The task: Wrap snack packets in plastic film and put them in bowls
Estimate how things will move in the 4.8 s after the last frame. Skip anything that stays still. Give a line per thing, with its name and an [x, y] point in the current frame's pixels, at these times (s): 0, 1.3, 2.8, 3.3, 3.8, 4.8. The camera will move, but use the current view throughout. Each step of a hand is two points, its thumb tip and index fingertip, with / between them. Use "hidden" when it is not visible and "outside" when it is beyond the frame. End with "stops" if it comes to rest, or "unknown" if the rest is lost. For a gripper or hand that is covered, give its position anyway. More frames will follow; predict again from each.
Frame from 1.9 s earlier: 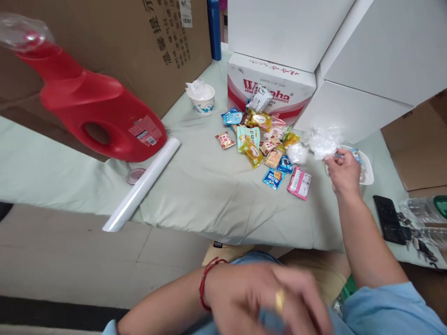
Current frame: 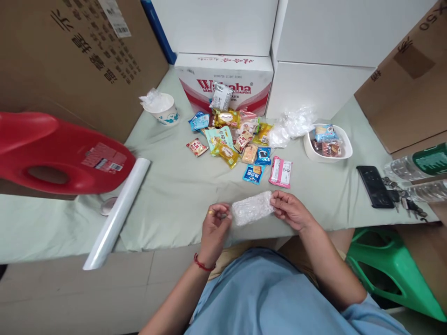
clear plastic film sheet: [251, 208] [250, 202] [248, 205] [247, 207] [249, 210] [242, 203]
left hand: [231, 216]/[226, 214] [246, 213]/[245, 214] [243, 217]/[245, 212] [223, 200]/[222, 205] [216, 204]/[213, 211] [241, 203]/[230, 192]
right hand: [271, 201]/[274, 202] [260, 206]/[263, 209] [245, 201]/[250, 207] [270, 201]/[273, 204] [286, 202]/[289, 204] [260, 234]/[264, 236]

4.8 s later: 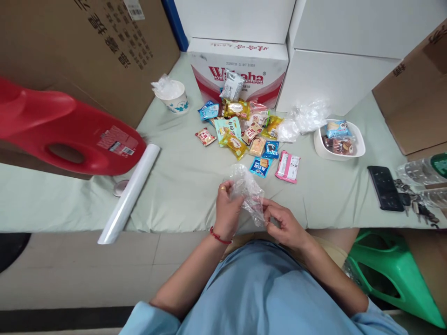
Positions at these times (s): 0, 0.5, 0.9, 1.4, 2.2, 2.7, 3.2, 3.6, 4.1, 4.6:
clear plastic film sheet: [248, 194] [255, 194] [248, 202] [256, 206] [258, 204] [255, 203] [242, 200] [247, 200] [244, 201] [252, 205]
left hand: [247, 194]/[236, 183] [243, 193]/[242, 193] [237, 197]/[229, 188] [237, 199]/[243, 198] [239, 199]/[231, 201] [242, 189]/[242, 210] [206, 183]/[211, 198] [226, 196]/[225, 203] [208, 207]/[203, 206] [241, 191]/[243, 184]
right hand: [264, 225]/[268, 228] [278, 185]/[279, 181] [255, 182]/[254, 182] [265, 191]/[264, 193] [288, 192]/[287, 196] [272, 199]/[268, 198] [273, 183]/[272, 192] [279, 185]/[277, 187] [275, 181]/[280, 189] [275, 185]/[281, 194]

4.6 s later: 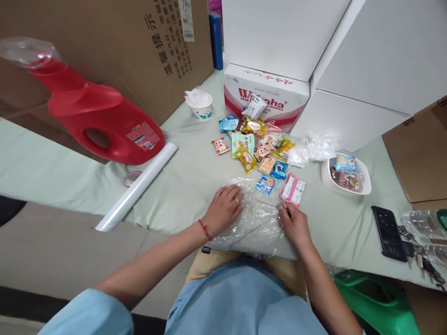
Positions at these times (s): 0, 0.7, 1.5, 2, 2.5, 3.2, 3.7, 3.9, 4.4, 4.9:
clear plastic film sheet: [253, 221] [243, 221] [243, 221] [243, 221] [243, 221] [243, 221] [243, 221] [243, 221] [243, 221] [245, 206]
orange cracker packet: [266, 165] [266, 165] [274, 184] [247, 204] [245, 212] hidden hidden hidden hidden hidden
red snack packet: [263, 152] [263, 152] [263, 152] [263, 152] [263, 150] [242, 209] [239, 209] [238, 208] [245, 209] [245, 209]
left hand: [245, 205]/[248, 198] [233, 196]/[235, 181] unknown
right hand: [279, 206]/[282, 216] [293, 185]/[288, 185] [277, 193]/[283, 172] [257, 214]/[252, 201] [272, 157]/[265, 150] [246, 204]/[239, 202] [239, 219]/[235, 200] [240, 219]/[234, 199] [267, 263]/[264, 241] [280, 227]/[274, 224]

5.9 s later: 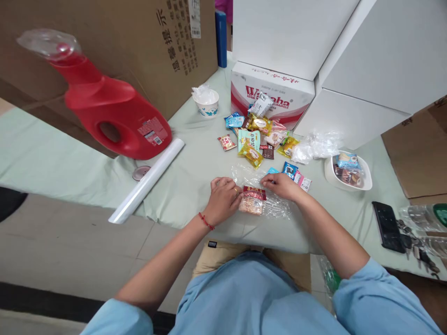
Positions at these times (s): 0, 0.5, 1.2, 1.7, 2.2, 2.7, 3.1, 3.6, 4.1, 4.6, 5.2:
clear plastic film sheet: [258, 194] [256, 193] [256, 196] [250, 195] [253, 195] [244, 196] [242, 197] [237, 200] [241, 205] [254, 199] [261, 205]
red snack packet: [254, 194] [253, 199] [252, 207] [253, 207] [253, 207] [253, 211] [246, 202] [246, 202] [245, 206] [253, 200] [252, 199]
left hand: [243, 193]/[242, 194] [244, 193]/[246, 194] [248, 195]/[250, 197] [246, 218]/[258, 206] [249, 211]/[255, 203] [248, 209]/[251, 208] [237, 204]/[242, 208] [228, 190]/[234, 190] [229, 200]/[228, 203] [250, 207]/[254, 199] [250, 225]/[257, 205]
right hand: [264, 183]/[260, 186] [256, 195]/[253, 193] [251, 201]/[254, 201] [253, 200]/[255, 202] [262, 182]/[265, 175] [254, 201]/[251, 203] [253, 214]/[240, 201] [255, 215]/[240, 205] [253, 215]/[239, 210] [259, 224]/[243, 211] [282, 209]/[282, 211]

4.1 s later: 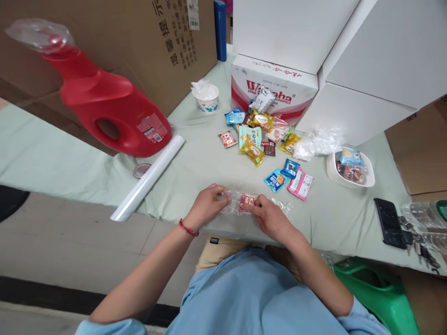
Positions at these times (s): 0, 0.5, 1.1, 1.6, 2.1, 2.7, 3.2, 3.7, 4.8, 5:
clear plastic film sheet: [242, 202] [255, 197] [262, 203] [242, 196] [254, 187] [347, 169] [336, 165] hidden [347, 162] [347, 162]
orange cracker packet: hidden hidden hidden hidden hidden [347, 171] [336, 167] hidden [347, 162] [347, 162]
red snack packet: [247, 203] [254, 197] [253, 197] [243, 196] [255, 187] hidden hidden hidden hidden hidden
clear plastic film sheet: hidden hidden hidden hidden hidden hidden [325, 138] [323, 142] [255, 189] [255, 184]
small plastic film scrap: hidden hidden hidden hidden hidden hidden hidden hidden [283, 180] [313, 160]
left hand: [231, 197]/[230, 200] [252, 204]/[255, 196] [252, 222]/[259, 202] [252, 239]/[261, 227] [221, 216]/[225, 213] [225, 207]/[231, 200] [225, 208]/[231, 200] [222, 200]/[223, 196] [254, 194]/[245, 199] [256, 193]/[248, 196]
right hand: [255, 212]/[240, 208] [261, 221]/[244, 208] [284, 206]/[284, 208] [241, 188]/[243, 189] [256, 197]/[249, 192] [362, 158]/[351, 157] [350, 152]/[342, 148] [336, 147]/[336, 147] [296, 187]/[289, 189] [320, 166]/[319, 165]

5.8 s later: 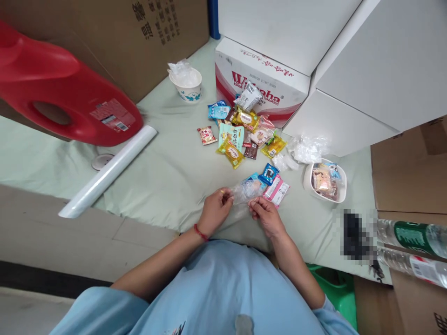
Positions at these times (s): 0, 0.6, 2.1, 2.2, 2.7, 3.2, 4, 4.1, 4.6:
clear plastic film sheet: [246, 193] [262, 210] [230, 199] [232, 202] [239, 205] [222, 201] [226, 200] stops
left hand: [234, 197]/[233, 197] [224, 189]/[224, 185] [195, 182]/[192, 199] [202, 187]/[201, 216] [220, 199]/[220, 198] [187, 195]/[183, 187] [212, 208]/[216, 191] stops
right hand: [250, 202]/[249, 206] [274, 205]/[273, 210] [268, 200]/[267, 204] [266, 203]/[264, 205] [271, 211]/[268, 208] [266, 200]/[265, 200] [278, 204]/[278, 204] [273, 188]/[271, 189] [234, 162]/[240, 156]

